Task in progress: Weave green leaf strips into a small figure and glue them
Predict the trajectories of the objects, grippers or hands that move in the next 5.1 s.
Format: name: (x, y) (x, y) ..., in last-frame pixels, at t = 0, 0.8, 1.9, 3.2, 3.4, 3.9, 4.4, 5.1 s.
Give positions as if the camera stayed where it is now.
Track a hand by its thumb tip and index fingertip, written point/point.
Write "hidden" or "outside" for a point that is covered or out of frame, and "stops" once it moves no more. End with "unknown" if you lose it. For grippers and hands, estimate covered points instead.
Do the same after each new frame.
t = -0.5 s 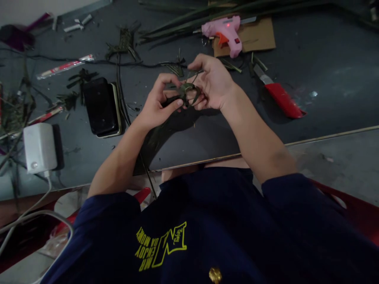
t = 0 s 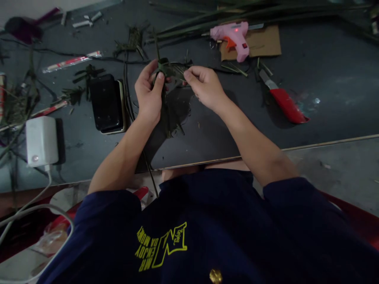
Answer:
woven green leaf figure: (163, 70) (173, 79) (183, 83) (185, 89) (185, 89) (184, 89) (190, 88) (186, 90)
left hand: (165, 70)/(156, 62) (173, 74)/(173, 81) (185, 84)/(185, 86) (187, 91)/(186, 90) (188, 91)/(184, 90) (185, 89)/(184, 87) (187, 89)/(187, 87) (186, 90)/(186, 89)
right hand: (179, 69)/(186, 85) (170, 84)/(187, 90) (178, 84)/(186, 81) (184, 89)/(189, 89) (181, 89)/(188, 91) (186, 94)/(192, 94) (194, 90)/(197, 90) (189, 94)/(194, 93)

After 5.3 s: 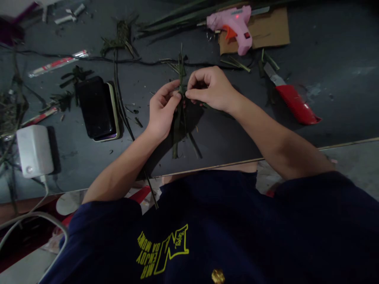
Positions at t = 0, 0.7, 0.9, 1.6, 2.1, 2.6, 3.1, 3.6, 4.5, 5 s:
woven green leaf figure: (182, 92) (184, 85) (184, 87) (189, 78) (189, 77) (186, 84) (180, 93) (180, 94) (180, 95) (184, 86)
left hand: (183, 90)/(180, 85) (180, 90)/(178, 81) (182, 92)/(177, 83) (179, 99)/(178, 79) (170, 99)/(164, 80) (172, 90)/(170, 73) (186, 97)/(181, 91) (182, 89)/(177, 94) (182, 88)/(177, 92) (183, 96)/(178, 90)
right hand: (186, 97)/(191, 96) (182, 90)/(188, 86) (181, 89)/(186, 90) (190, 82)/(192, 82) (192, 84)/(194, 85) (191, 90)/(192, 94) (184, 95)/(184, 100) (181, 94)/(187, 102) (182, 97)/(184, 102) (183, 89)/(189, 94)

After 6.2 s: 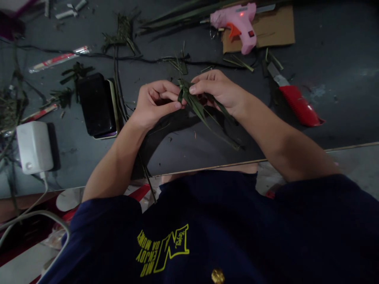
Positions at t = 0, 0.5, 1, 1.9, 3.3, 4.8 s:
woven green leaf figure: (185, 88) (187, 84) (200, 63) (190, 75) (182, 90) (181, 93)
left hand: (187, 104)/(177, 98) (183, 100)/(179, 90) (176, 91)/(167, 86) unknown
right hand: (183, 89)/(188, 97) (186, 84)/(194, 90) (203, 64)/(211, 71) (188, 74)/(199, 82) (187, 68)/(182, 82) (174, 93)/(191, 98)

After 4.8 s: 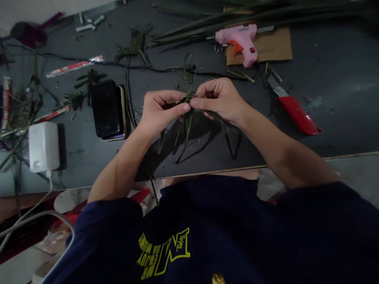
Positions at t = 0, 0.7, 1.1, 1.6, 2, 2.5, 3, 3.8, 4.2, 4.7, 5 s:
left hand: (194, 106)/(191, 102) (195, 103)/(189, 104) (196, 111)/(191, 112) (201, 114)/(193, 114) (199, 103)/(192, 108) (196, 101)/(194, 98) (186, 95)/(183, 92) (187, 96)/(185, 95) (189, 95)/(188, 95) (191, 96)/(189, 94) (193, 97)/(191, 94)
right hand: (183, 100)/(197, 106) (192, 103)/(185, 103) (192, 104)/(190, 103) (191, 108)/(188, 107) (198, 79)/(200, 89) (189, 103)/(192, 103) (191, 97)/(194, 98) (191, 100)/(190, 99) (189, 96)/(193, 95) (183, 97)/(193, 93) (183, 99)/(194, 95)

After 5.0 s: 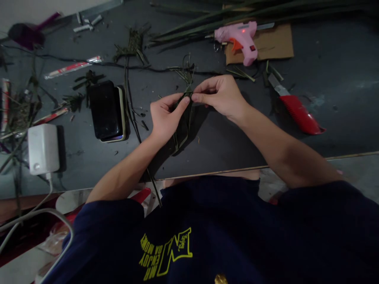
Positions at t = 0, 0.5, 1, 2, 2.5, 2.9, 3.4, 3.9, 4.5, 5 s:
woven green leaf figure: (188, 95) (190, 97) (191, 98) (161, 85) (176, 90) (175, 89) (179, 90) (186, 94) (199, 107) (204, 113)
left hand: (191, 97)/(190, 95) (193, 102)/(191, 96) (195, 102)/(192, 100) (155, 80)/(161, 92) (177, 81)/(175, 100) (179, 84)/(177, 99) (183, 89)/(181, 93) (190, 96)/(187, 97) (202, 110)/(203, 109) (208, 122)/(205, 117)
right hand: (182, 100)/(193, 95) (187, 104)/(192, 99) (185, 104)/(192, 101) (200, 83)/(195, 85) (205, 73)/(202, 70) (195, 85)/(188, 77) (192, 74)/(183, 80) (195, 75)/(185, 80) (212, 71)/(193, 67) (213, 68)/(202, 90)

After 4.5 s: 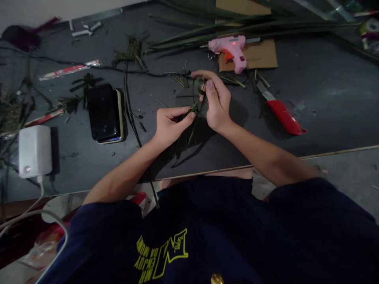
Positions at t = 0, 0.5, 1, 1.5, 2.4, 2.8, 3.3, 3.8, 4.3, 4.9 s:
woven green leaf figure: (195, 110) (200, 115) (187, 102) (165, 86) (182, 98) (182, 97) (178, 95) (169, 93) (185, 99) (193, 131)
left hand: (198, 113)/(199, 112) (203, 123)/(201, 119) (189, 106)/(187, 108) (166, 88)/(166, 101) (185, 101)/(184, 102) (188, 99)/(183, 104) (182, 96)/(180, 99) (169, 91)/(170, 98) (193, 102)/(186, 112) (196, 140)/(188, 135)
right hand: (206, 78)/(190, 74) (208, 76)/(197, 94) (189, 80)/(178, 102) (185, 87)/(188, 101) (181, 96)/(181, 97) (175, 96)/(184, 98) (175, 96)/(183, 98) (179, 101)/(188, 106) (180, 102)/(184, 99) (195, 140)/(194, 126)

